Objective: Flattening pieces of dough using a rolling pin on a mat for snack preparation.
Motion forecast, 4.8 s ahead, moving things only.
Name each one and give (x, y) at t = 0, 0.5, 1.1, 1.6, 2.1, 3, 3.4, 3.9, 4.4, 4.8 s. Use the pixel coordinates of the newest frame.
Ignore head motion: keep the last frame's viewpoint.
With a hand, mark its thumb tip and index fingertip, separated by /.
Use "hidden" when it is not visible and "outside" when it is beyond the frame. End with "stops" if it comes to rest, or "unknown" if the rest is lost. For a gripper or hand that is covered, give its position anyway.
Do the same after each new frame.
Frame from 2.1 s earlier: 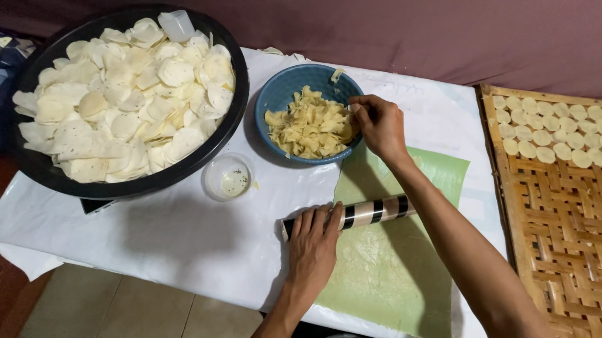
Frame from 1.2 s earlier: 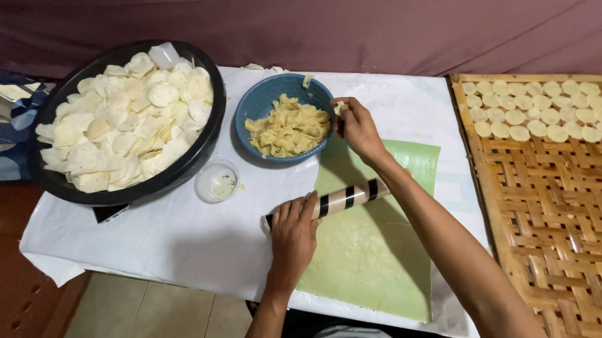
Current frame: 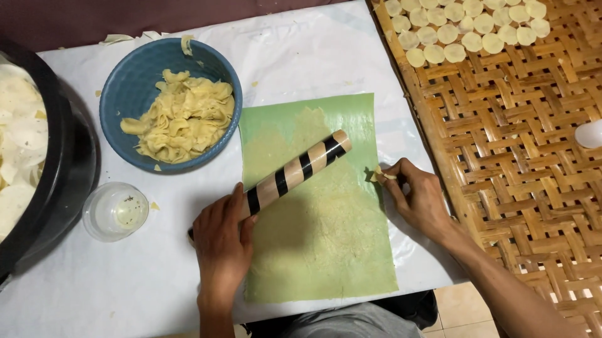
black-striped rolling pin: (274, 186) (272, 186) (273, 188) (269, 186) (228, 168) (320, 178) (324, 170) (323, 161) (321, 162) (329, 178)
green mat with thin dough sheet: (316, 200) (316, 200) (316, 200) (320, 201) (303, 186) (285, 184) stops
small piece of dough: (380, 176) (363, 188) (365, 183) (346, 191) stops
left hand: (250, 218)/(239, 185) (250, 216)/(239, 185) (252, 218)/(242, 189) (251, 221)/(239, 194) (231, 212)/(204, 202) (321, 195)/(297, 171) (310, 166)/(293, 141) (310, 152)/(290, 124) (312, 144)/(280, 108) (315, 169)/(293, 141)
right hand: (388, 180)/(389, 177) (376, 212)/(372, 180) (377, 208)/(373, 193) (334, 117)/(343, 102) (319, 97)/(327, 93) (348, 149)/(345, 121) (347, 135)/(343, 100) (343, 121)/(344, 86) (336, 138)/(351, 92) (357, 154)/(361, 119)

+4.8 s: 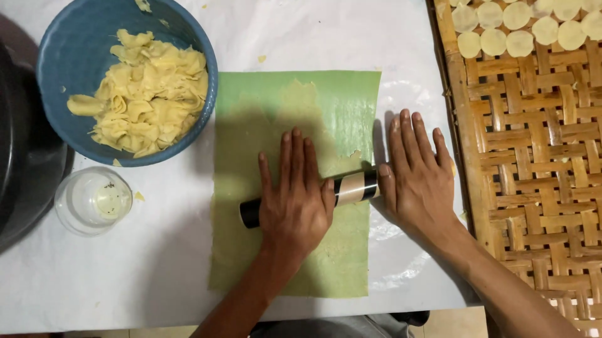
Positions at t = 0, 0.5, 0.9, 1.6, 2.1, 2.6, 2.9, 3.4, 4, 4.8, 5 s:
black-striped rolling pin: (346, 190) (349, 196) (350, 193) (349, 182) (357, 205) (369, 226) (376, 233) (348, 185) (322, 232) (352, 259) (353, 254)
left hand: (330, 178)/(308, 141) (348, 208)/(317, 166) (328, 164)/(297, 123) (335, 174)/(304, 137) (349, 215)/(318, 165) (344, 235)/(313, 200) (369, 271)/(340, 238) (325, 245)/(304, 213) (313, 266)/(293, 240) (369, 293)/(350, 256) (352, 279)/(334, 240)
right hand: (383, 165)/(394, 121) (382, 185)/(389, 145) (365, 150)/(380, 103) (372, 155)/(380, 110) (379, 179)/(388, 143) (387, 203)/(386, 161) (402, 232)/(402, 191) (384, 262)/(396, 237) (378, 226)/(381, 211) (384, 245)/(395, 207) (409, 278)/(406, 266)

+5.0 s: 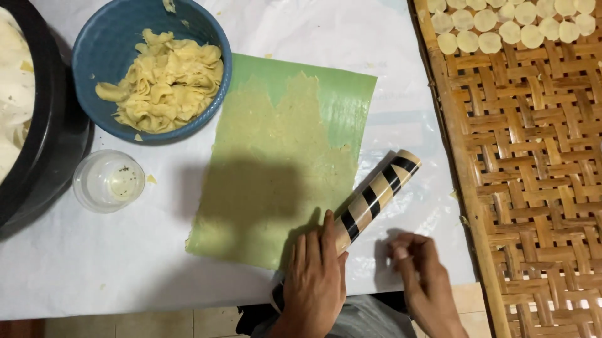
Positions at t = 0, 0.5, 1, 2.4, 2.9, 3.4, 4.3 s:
black-striped rolling pin: (346, 228) (289, 185) (275, 181) (242, 193) (265, 187) (266, 188) (311, 232)
green mat with thin dough sheet: (281, 166) (285, 159) (295, 151) (290, 154) (290, 154) (290, 154) (295, 164)
small piece of dough: (353, 192) (353, 192) (368, 172) (384, 176) (383, 178) (350, 139) (351, 142)
left hand: (346, 253)/(329, 213) (284, 244)/(262, 206) (272, 240)/(250, 204) (249, 259)/(221, 223) (271, 258)/(242, 219) (271, 255)/(242, 219) (298, 257)/(299, 221)
right hand: (399, 252)/(396, 243) (359, 231)/(355, 220) (375, 182)/(369, 182) (376, 167)/(368, 170) (380, 175)/(365, 170) (354, 129)/(349, 132) (332, 71)/(312, 58)

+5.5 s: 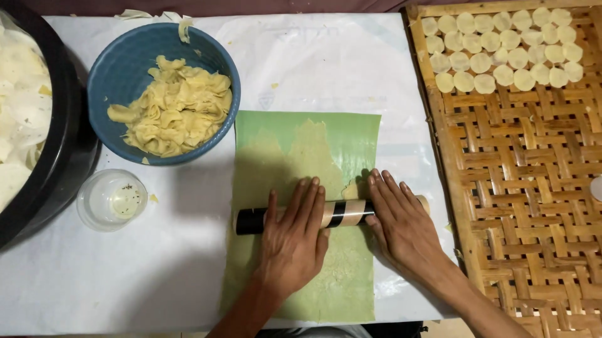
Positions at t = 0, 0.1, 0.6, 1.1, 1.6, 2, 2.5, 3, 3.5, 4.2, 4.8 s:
black-striped rolling pin: (331, 214) (329, 199) (329, 191) (337, 207) (332, 185) (339, 191) (332, 155) (331, 152) (318, 153) (322, 142) (319, 147)
left hand: (328, 228)/(323, 188) (336, 195)/(319, 161) (336, 180)/(316, 144) (342, 215)/(329, 171) (346, 179)/(321, 142) (352, 194)/(334, 155) (350, 105)/(322, 63) (350, 104)/(320, 65) (305, 163)/(302, 146) (292, 160)/(286, 140) (295, 163)/(293, 153)
right hand: (368, 219)/(370, 179) (360, 192)/(364, 154) (363, 182)/(372, 141) (363, 207)/(378, 163) (354, 185)/(366, 144) (358, 203)/(379, 163) (356, 110)/(373, 76) (346, 107)/(352, 90) (315, 102)/(310, 83) (160, 100)/(151, 96) (224, 63)/(220, 67)

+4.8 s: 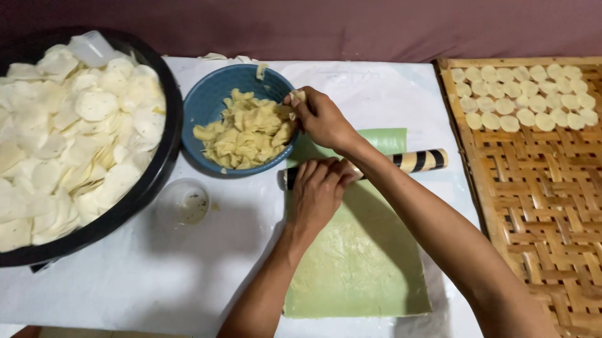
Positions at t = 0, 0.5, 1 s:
small piece of dough: (297, 98) (265, 121) hidden
left hand: (342, 183)/(342, 174) (349, 180)/(346, 168) (355, 176)/(348, 158)
right hand: (292, 99)/(285, 102) (259, 116)/(260, 134) (423, 129)/(405, 170)

